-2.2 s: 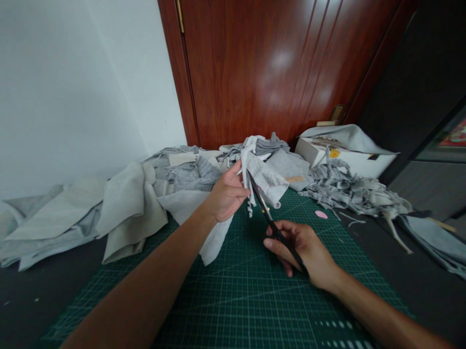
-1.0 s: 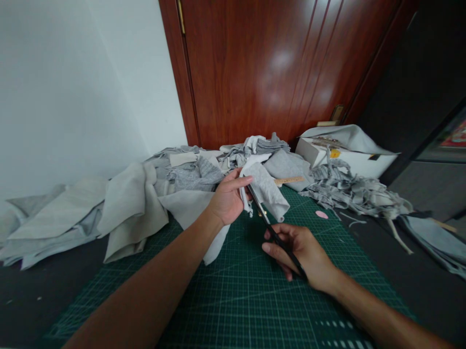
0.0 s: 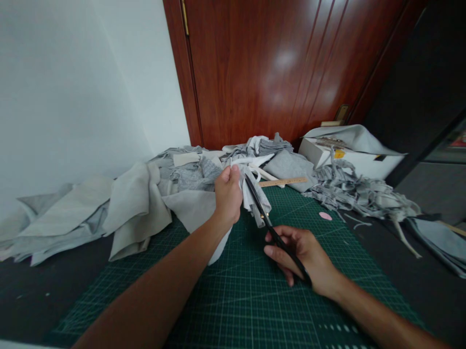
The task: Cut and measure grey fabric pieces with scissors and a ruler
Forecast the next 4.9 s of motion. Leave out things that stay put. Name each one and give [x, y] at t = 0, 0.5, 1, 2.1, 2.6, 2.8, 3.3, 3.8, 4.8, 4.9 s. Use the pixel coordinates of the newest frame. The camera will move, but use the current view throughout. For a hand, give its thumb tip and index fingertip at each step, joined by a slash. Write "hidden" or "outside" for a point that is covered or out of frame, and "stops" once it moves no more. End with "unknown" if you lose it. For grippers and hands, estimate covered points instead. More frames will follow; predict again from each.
left hand: [240, 162]/[240, 178] [240, 161]/[239, 181] [248, 166]/[250, 183] [253, 166]/[253, 186] [251, 166]/[253, 185] [251, 166]/[253, 186] [250, 171]/[250, 181] unknown
right hand: [258, 252]/[266, 245] [261, 261]/[263, 249] [263, 255]/[264, 246] [262, 245]/[267, 244] [261, 245]/[264, 243] [262, 244]/[265, 244] [260, 245]/[265, 246] [256, 251]/[264, 248] stops

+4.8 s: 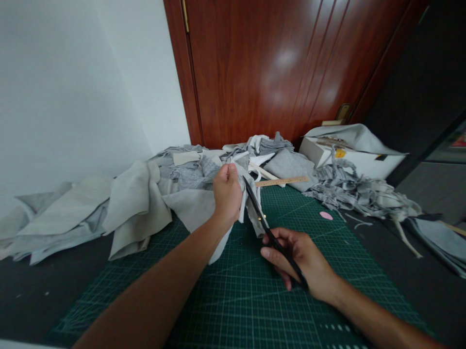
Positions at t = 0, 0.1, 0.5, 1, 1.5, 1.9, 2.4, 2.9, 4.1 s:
light grey fabric piece: [250, 201] [250, 201] [252, 200] [255, 202] [256, 205] [256, 208] [255, 209] [257, 209] [250, 206]
left hand: [235, 162]/[237, 179] [236, 162]/[239, 179] [239, 163]/[245, 177] [244, 165]/[250, 173] [240, 168]/[242, 175] [242, 169]/[243, 176] [241, 169]/[243, 176] [242, 171]/[245, 178] [241, 170]/[239, 179]

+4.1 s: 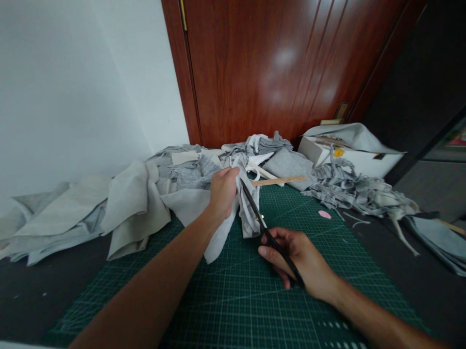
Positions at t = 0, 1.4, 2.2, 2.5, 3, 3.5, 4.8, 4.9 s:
black scissors: [261, 223] [263, 218] [264, 220] [266, 217] [267, 215] [268, 215] [263, 220] [263, 219]
left hand: [240, 170]/[237, 179] [243, 161]/[238, 183] [244, 164]/[241, 185] [249, 167]/[246, 188] [255, 166]/[253, 189] [253, 168]/[256, 186] [238, 165]/[240, 174] [240, 166]/[243, 174]

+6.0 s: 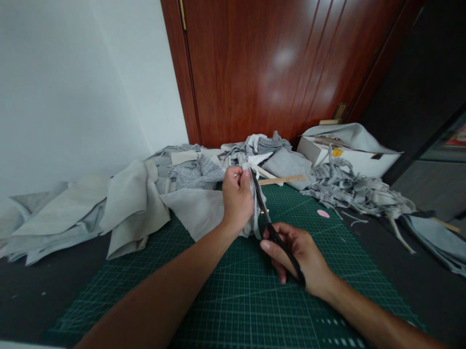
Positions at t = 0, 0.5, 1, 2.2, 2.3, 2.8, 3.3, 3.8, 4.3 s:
black scissors: [265, 215] [266, 215] [266, 213] [269, 211] [269, 211] [269, 211] [271, 208] [271, 208] [307, 193]
left hand: [246, 170]/[246, 175] [246, 170]/[247, 175] [250, 171]/[251, 178] [254, 175]/[254, 182] [253, 174]/[253, 182] [255, 174]/[253, 181] [260, 177]/[258, 184] [261, 177]/[258, 184] [252, 185]/[243, 171]
right hand: [257, 245]/[264, 244] [256, 248]/[265, 241] [256, 247]/[264, 239] [256, 242]/[266, 239] [256, 243]/[266, 239] [257, 244]/[267, 237] [259, 240]/[267, 236] [261, 235]/[268, 236] [291, 205]/[296, 208]

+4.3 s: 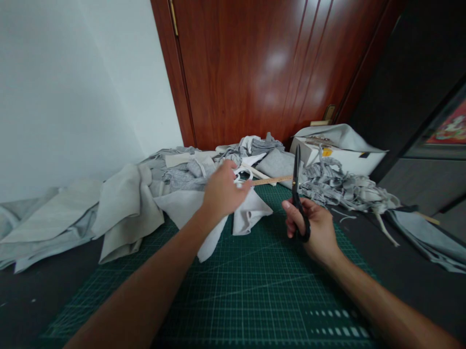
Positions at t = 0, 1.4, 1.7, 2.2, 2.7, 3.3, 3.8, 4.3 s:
black scissors: [296, 192] [304, 186] [297, 187] [297, 187] [285, 191] [272, 199] [270, 190] [272, 195]
light grey fabric piece: [250, 210] [263, 208] [270, 221] [280, 228] [272, 239] [275, 250] [281, 249] [262, 235]
left hand: [244, 186]/[235, 173] [244, 200]/[237, 187] [255, 197]/[237, 180] [288, 217]/[278, 220] [274, 212]/[274, 197] [281, 236]/[286, 223] [285, 229]/[288, 224] [260, 197]/[251, 202]
right hand: [280, 204]/[286, 207] [291, 201]/[298, 201] [288, 205]/[288, 202] [288, 204]/[287, 203] [273, 223]/[278, 209] [274, 233]/[276, 223] [279, 221]/[279, 222] [290, 226]/[275, 215]

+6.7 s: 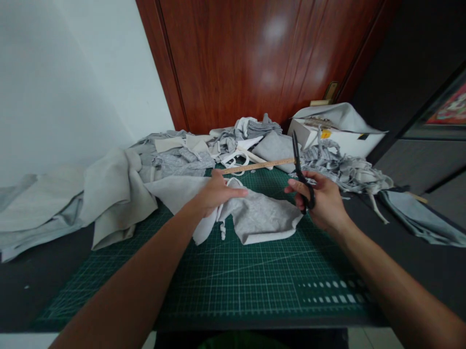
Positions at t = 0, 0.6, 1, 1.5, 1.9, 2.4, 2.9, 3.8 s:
black scissors: [299, 173] [293, 172] [284, 175] [282, 174] [290, 172] [289, 168] [287, 158] [242, 202]
light grey fabric piece: [261, 215] [256, 218] [262, 204] [272, 209] [277, 204] [275, 202] [254, 188] [215, 148]
left hand: [249, 190]/[234, 175] [221, 220]/[216, 212] [251, 185]/[239, 189] [277, 200]/[262, 182] [270, 200]/[273, 183] [270, 195]/[269, 175] [253, 177]/[247, 149] [217, 155]/[207, 125]
right hand: [285, 181]/[298, 176] [282, 184]/[295, 176] [272, 190]/[284, 181] [272, 190]/[283, 182] [278, 186]/[291, 178] [273, 186]/[291, 172] [272, 176]/[281, 167] [250, 246]/[238, 223]

